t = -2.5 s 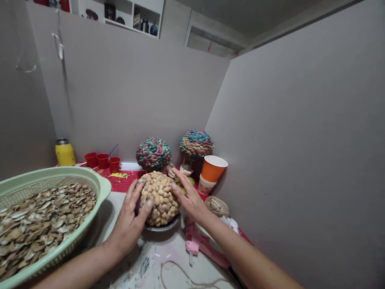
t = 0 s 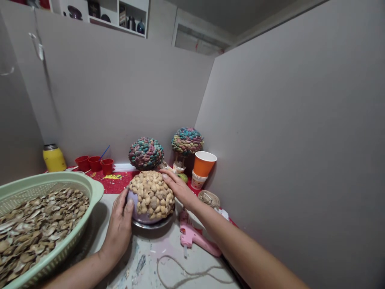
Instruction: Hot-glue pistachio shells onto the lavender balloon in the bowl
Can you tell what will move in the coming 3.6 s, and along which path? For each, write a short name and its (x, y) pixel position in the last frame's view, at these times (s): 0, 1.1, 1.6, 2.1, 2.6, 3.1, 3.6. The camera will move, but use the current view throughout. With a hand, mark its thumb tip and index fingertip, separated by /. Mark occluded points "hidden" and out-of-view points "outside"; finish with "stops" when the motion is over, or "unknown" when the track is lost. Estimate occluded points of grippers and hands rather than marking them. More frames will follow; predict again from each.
lavender balloon covered with pistachio shells: (151, 197) (150, 203) (150, 205) (149, 205) (148, 205) (149, 206) (154, 215)
pink hot glue gun: (191, 234) (191, 234) (191, 234) (185, 230) (186, 231) (263, 221) (223, 229)
left hand: (129, 198)/(128, 189) (125, 202)/(125, 193) (123, 199)/(126, 190) (126, 200)/(128, 189) (126, 200)/(128, 188) (126, 200)/(128, 188) (98, 176)/(116, 164)
right hand: (162, 175)/(158, 172) (167, 179)/(159, 178) (159, 179)/(156, 178) (190, 230)/(186, 220) (194, 239)/(193, 233) (230, 221)/(222, 213) (197, 228)/(191, 239)

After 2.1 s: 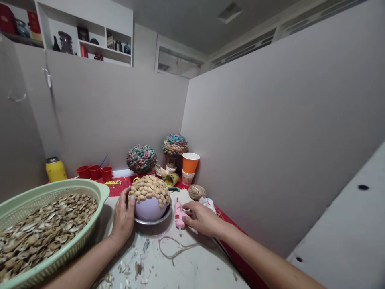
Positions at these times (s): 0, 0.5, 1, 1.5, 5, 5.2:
pink hot glue gun: (180, 215) (181, 216) (225, 191) (198, 196) hidden (199, 216)
single pistachio shell: hidden hidden hidden hidden (60, 210) (76, 212)
left hand: (131, 196)/(130, 189) (131, 196)/(131, 188) (131, 195)/(130, 188) (116, 171)/(124, 165) (65, 211)/(57, 213) (79, 210)/(71, 212)
right hand: (184, 215)/(181, 210) (188, 223)/(187, 219) (209, 197)/(204, 195) (185, 201)/(183, 214) unknown

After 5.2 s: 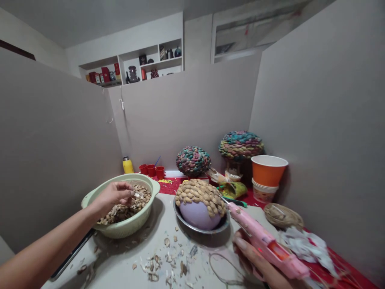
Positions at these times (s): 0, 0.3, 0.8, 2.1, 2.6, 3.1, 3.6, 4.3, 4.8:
pink hot glue gun: (265, 241) (261, 240) (258, 243) (269, 241) (255, 232) (261, 225) (247, 228) (257, 233) (255, 237)
single pistachio shell: (136, 194) (195, 225) (225, 240) (189, 206) (222, 223) (237, 235) (231, 240) (229, 235) (230, 241)
left hand: (137, 193)/(133, 193) (191, 221)/(184, 218) (226, 237)/(215, 236) (190, 208)/(186, 204) (225, 224)/(215, 220) (240, 236)/(230, 231) (231, 241)/(224, 236) (228, 235)/(221, 230) (229, 240)/(223, 237)
right hand: (234, 236)/(233, 242) (237, 245)/(225, 235) (236, 245)/(237, 252) (249, 256)/(247, 258) (237, 237)/(234, 241) (242, 231)/(240, 239) (235, 240)/(238, 245) (237, 237)/(239, 246) (236, 241)/(239, 249)

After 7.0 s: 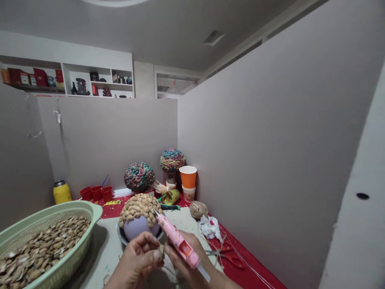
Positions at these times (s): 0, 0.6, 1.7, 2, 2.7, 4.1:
pink hot glue gun: (178, 241) (185, 242) (180, 238) (180, 239) (183, 226) (179, 249)
single pistachio shell: (161, 250) (160, 245) (166, 253) (165, 253) (149, 225) (148, 224)
left hand: (162, 253)/(156, 248) (159, 244)/(154, 235) (165, 252)/(162, 242) (165, 252)/(160, 242) (149, 226)/(144, 224) (147, 224)/(141, 220)
right hand: (166, 251)/(173, 255) (171, 243)/(177, 257) (167, 247)/(172, 253) (167, 248)/(172, 253) (172, 228)/(180, 238) (167, 252)/(182, 256)

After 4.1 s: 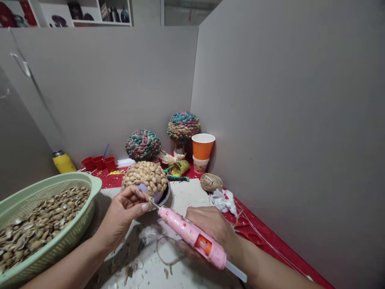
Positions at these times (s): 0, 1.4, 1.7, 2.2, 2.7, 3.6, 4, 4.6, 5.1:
single pistachio shell: (150, 205) (150, 202) (150, 201) (149, 198) (148, 197) (150, 198) (150, 199) (149, 196) (148, 196)
left hand: (150, 206)/(142, 199) (149, 203)/(140, 198) (149, 202)/(140, 198) (147, 201)/(138, 196) (146, 199)/(137, 190) (149, 201)/(139, 192) (148, 201)/(139, 193) (148, 200)/(139, 191) (147, 199)/(138, 190)

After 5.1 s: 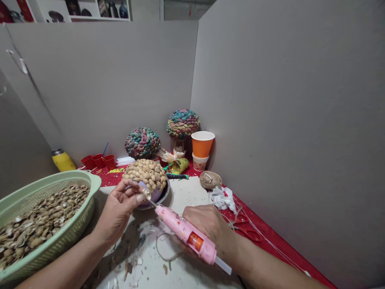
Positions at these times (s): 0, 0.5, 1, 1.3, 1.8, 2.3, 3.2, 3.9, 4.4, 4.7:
pink hot glue gun: (185, 233) (186, 231) (186, 231) (186, 229) (186, 231) (184, 246) (162, 257) stops
single pistachio shell: (147, 193) (147, 194) (147, 194) (147, 195) (147, 194) (139, 187) (127, 180) (140, 189) hidden hidden
left hand: (145, 196)/(136, 188) (145, 196)/(136, 187) (146, 196)/(137, 188) (147, 197)/(138, 189) (145, 197)/(136, 188) (136, 188)/(128, 180) (126, 185)/(117, 180) (133, 203)/(146, 200) (135, 203)/(150, 199) (137, 202)/(151, 201)
right hand: (176, 234)/(191, 238) (174, 236)/(191, 237) (175, 232)/(192, 235) (175, 231)/(191, 236) (175, 229)/(191, 236) (176, 248)/(191, 248) (167, 239)/(160, 222) (151, 170)/(144, 162) stops

